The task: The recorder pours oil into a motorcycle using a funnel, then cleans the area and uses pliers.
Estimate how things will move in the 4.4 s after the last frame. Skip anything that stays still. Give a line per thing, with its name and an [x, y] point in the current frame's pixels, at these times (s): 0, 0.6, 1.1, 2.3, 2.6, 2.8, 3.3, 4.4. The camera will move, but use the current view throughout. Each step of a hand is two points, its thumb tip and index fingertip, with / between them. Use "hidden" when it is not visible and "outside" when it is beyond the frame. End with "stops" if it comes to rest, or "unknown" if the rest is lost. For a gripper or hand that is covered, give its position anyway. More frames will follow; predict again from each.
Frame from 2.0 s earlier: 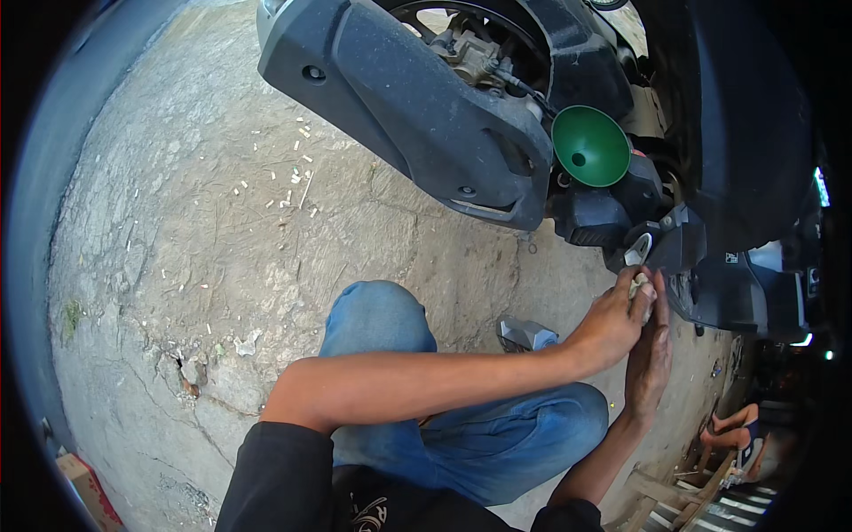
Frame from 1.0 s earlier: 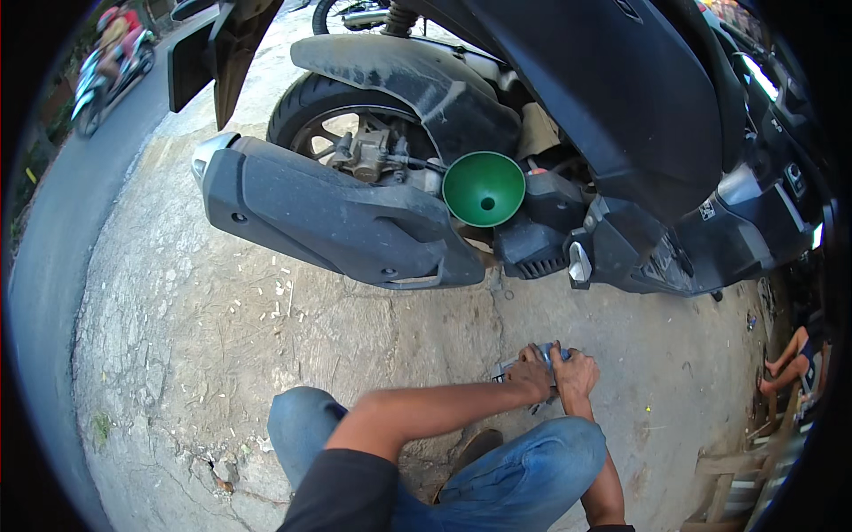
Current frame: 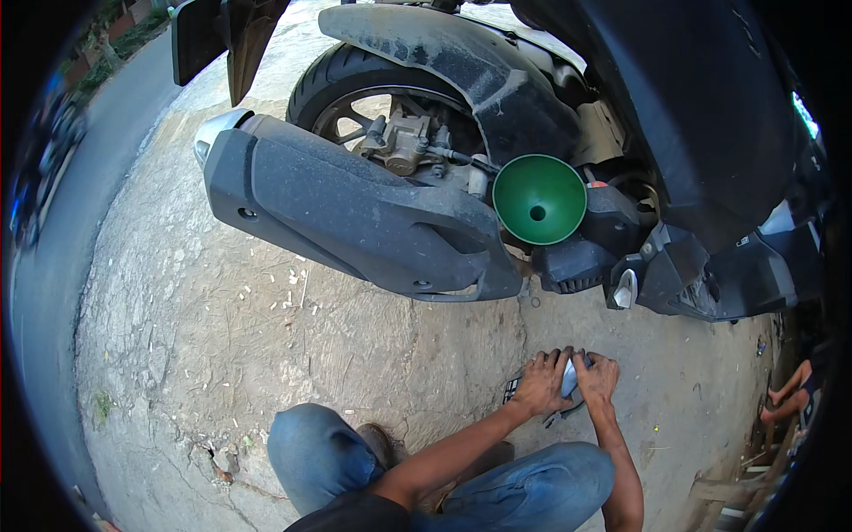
silver oil bottle with orange label: [546, 382] [519, 392] [524, 400] [536, 403] [534, 393] [559, 384] [552, 402] [559, 404]
green-handled pliers: [562, 414] [562, 414] [562, 414] [562, 414] [562, 414] [575, 400] [673, 416] hidden
small silver-blue bottle cap: [587, 360] [541, 388] hidden hidden hidden hidden hidden hidden
left hand: [568, 403]/[567, 348] [511, 417]/[526, 369] [505, 425]/[534, 379] [519, 425]/[534, 381] [526, 415]/[531, 369] [555, 408]/[555, 359] [539, 420]/[557, 379] [545, 421]/[560, 402]
right hand: [577, 354]/[585, 361] [529, 391]/[537, 376] [533, 417]/[547, 401] [579, 434]/[581, 418] [552, 392]/[583, 388] [560, 387]/[584, 382] [689, 439]/[671, 422] [546, 415]/[555, 390]

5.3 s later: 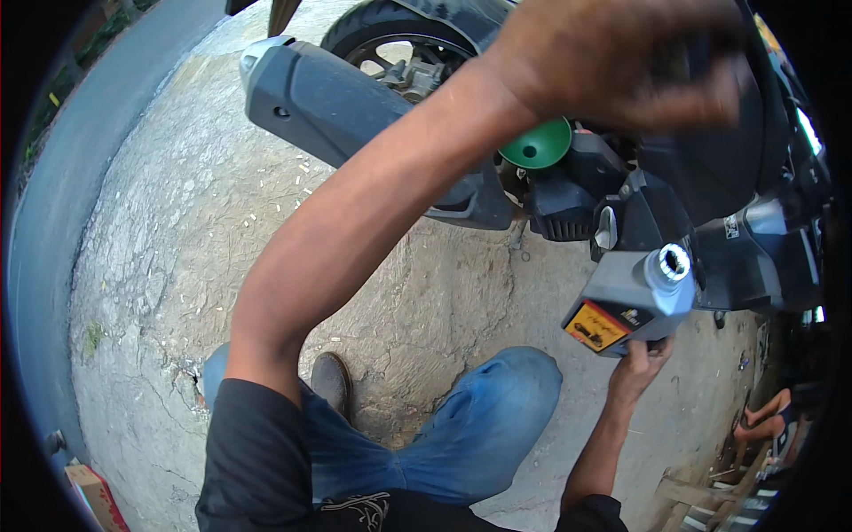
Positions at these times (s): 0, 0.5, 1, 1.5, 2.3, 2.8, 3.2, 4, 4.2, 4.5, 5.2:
silver oil bottle with orange label: [628, 303] [632, 260] [617, 240] [616, 233] [626, 229] [627, 217] [611, 212] [608, 226] stops
left hand: [732, 52]/[727, 50] [508, 88]/[498, 72] [517, 120]/[512, 111] [519, 124]/[520, 115] [521, 97]/[511, 91] [519, 102]/[510, 96] [519, 124]/[516, 113] stops
right hand: [636, 331]/[657, 311] [652, 286]/[669, 251] [640, 256]/[652, 245] [637, 237]/[651, 230] [647, 228]/[663, 222] [649, 218]/[662, 214] [633, 214]/[648, 209] [626, 224]/[648, 216] [628, 223]/[650, 212] [630, 225]/[651, 214] [626, 224]/[644, 215]

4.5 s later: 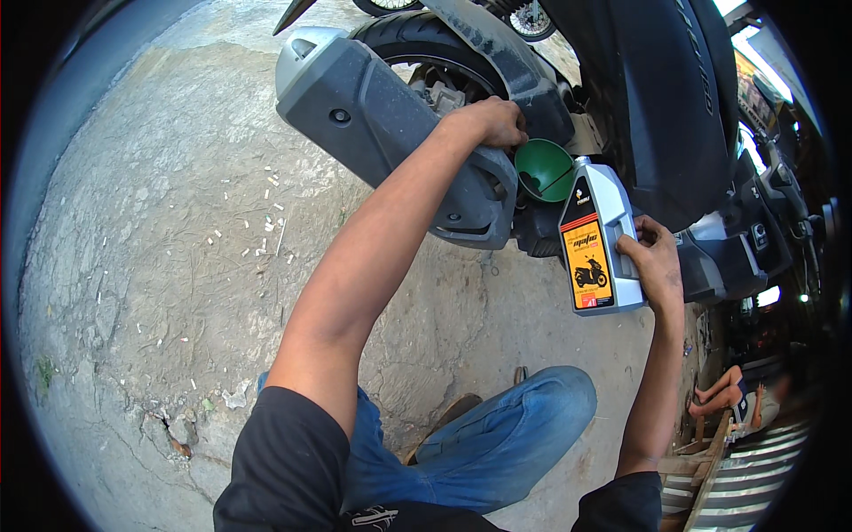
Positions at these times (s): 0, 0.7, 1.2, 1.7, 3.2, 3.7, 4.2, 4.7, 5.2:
left hand: [522, 144]/[516, 136] [524, 150]/[517, 140] [519, 156]/[515, 145] [514, 162]/[516, 147] stops

